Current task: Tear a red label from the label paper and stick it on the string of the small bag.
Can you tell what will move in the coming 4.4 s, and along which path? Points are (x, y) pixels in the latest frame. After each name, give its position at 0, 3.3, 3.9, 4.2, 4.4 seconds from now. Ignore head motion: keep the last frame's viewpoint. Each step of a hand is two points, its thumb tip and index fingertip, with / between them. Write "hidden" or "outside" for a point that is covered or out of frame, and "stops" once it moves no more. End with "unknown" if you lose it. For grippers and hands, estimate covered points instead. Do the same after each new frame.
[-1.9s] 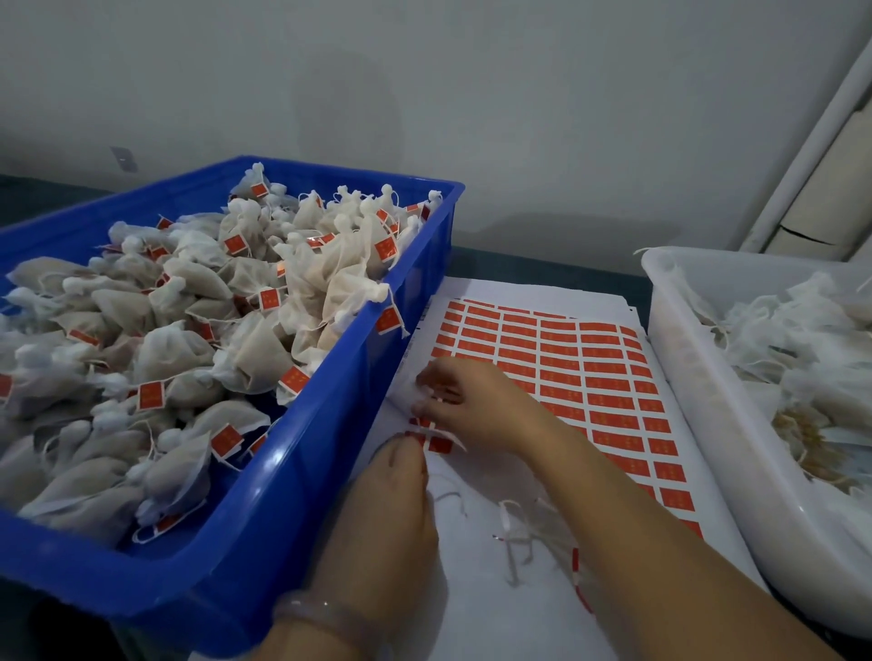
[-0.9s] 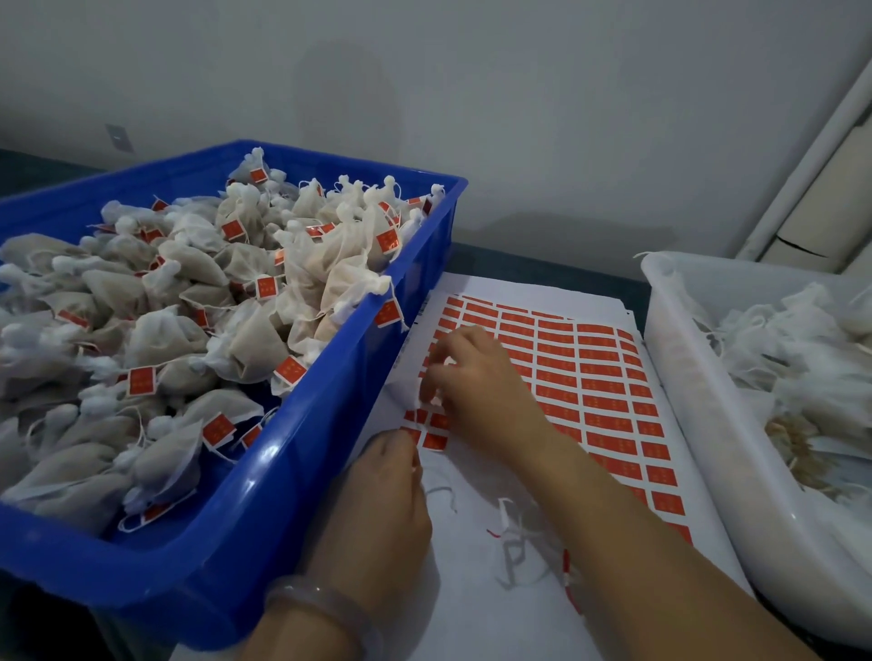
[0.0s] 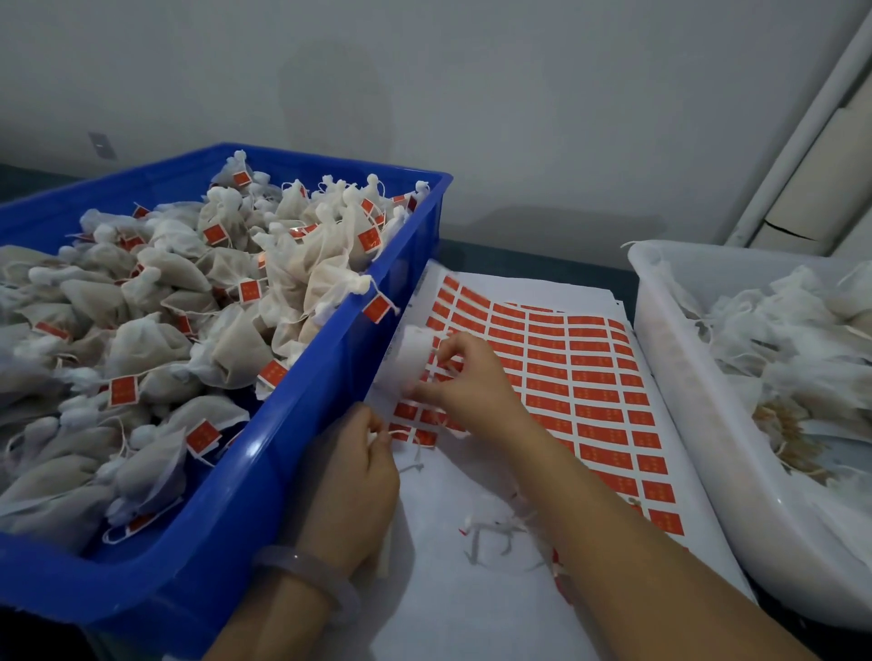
small white drawstring bag: (384, 548) hidden hidden (389, 467) (389, 467)
right hand: (397, 381)/(426, 357) (372, 419)/(368, 391) (429, 438)/(409, 415) (429, 446)/(411, 427) (429, 423)/(422, 404)

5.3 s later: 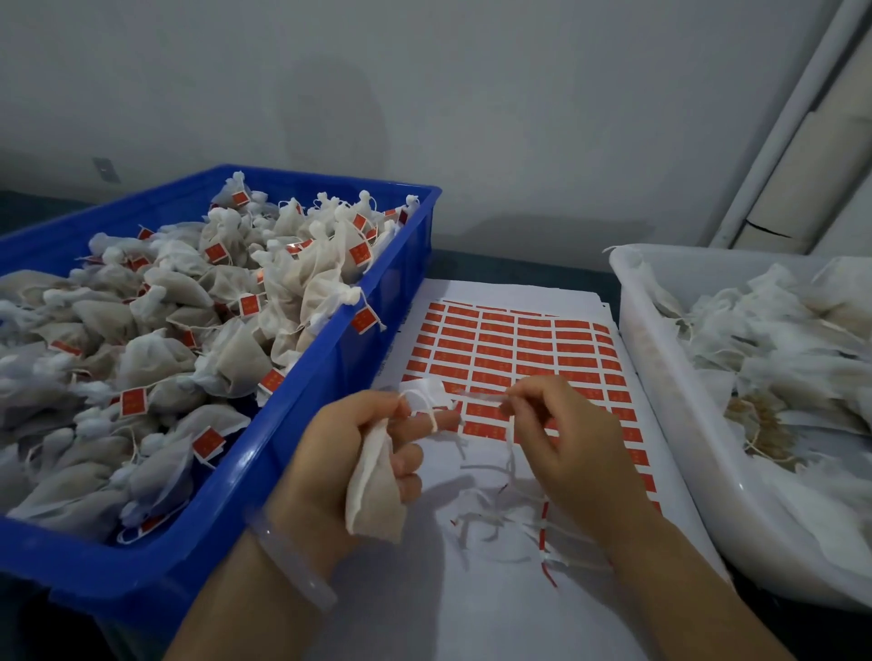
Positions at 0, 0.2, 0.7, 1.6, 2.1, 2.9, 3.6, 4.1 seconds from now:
small white drawstring bag: (375, 491) (381, 491) (398, 491) (527, 424) (524, 430) (536, 458) (527, 455) (528, 450)
red label: (477, 394) (479, 405) (485, 430) (572, 373) (546, 358) (545, 385) (546, 388) (541, 382)

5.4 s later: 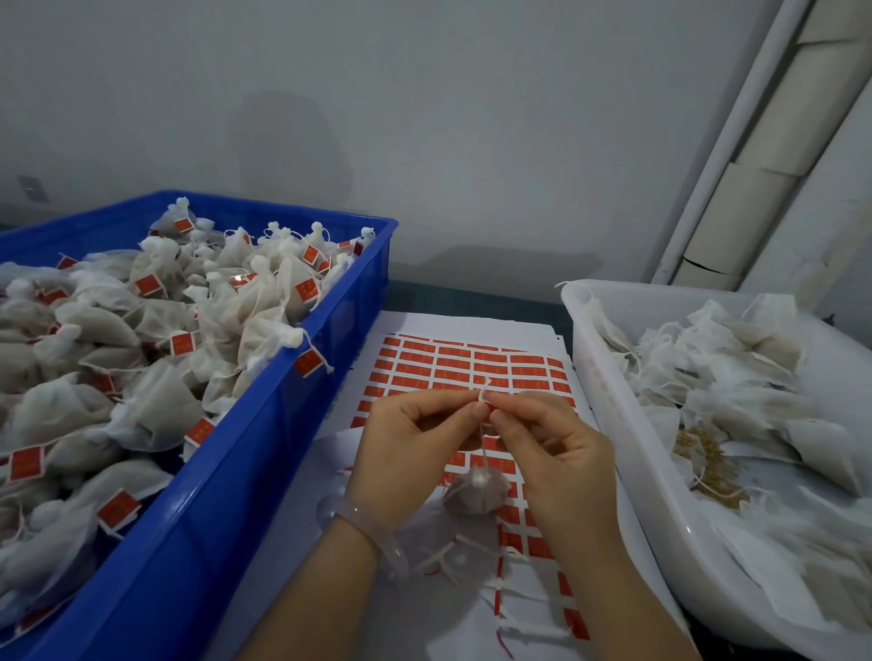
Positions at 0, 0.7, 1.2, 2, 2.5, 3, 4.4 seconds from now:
left hand: (484, 411)/(494, 385) (492, 419)/(498, 387) (485, 411)/(492, 386) (482, 409)/(486, 393) (477, 402)/(480, 402) (476, 399)/(484, 399) (484, 400)/(475, 390)

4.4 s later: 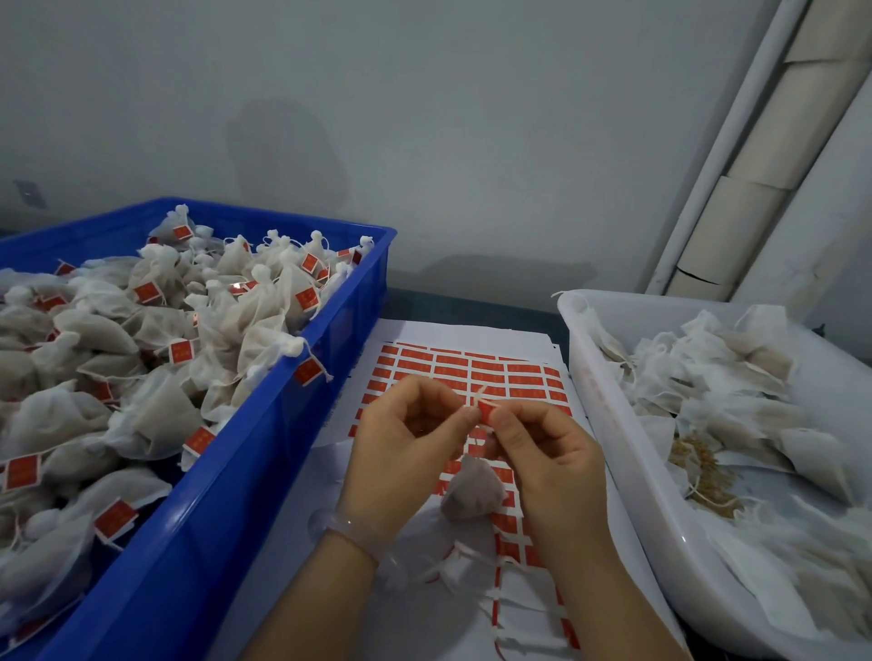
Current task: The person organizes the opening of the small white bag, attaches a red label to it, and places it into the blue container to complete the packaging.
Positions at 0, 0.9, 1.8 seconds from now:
small white drawstring bag: (473, 491) (471, 498) (336, 276)
left hand: (482, 410)/(474, 400) (484, 421)/(487, 408) (355, 359)/(387, 370)
right hand: (506, 419)/(497, 406) (487, 416)/(485, 415) (340, 228)/(348, 196)

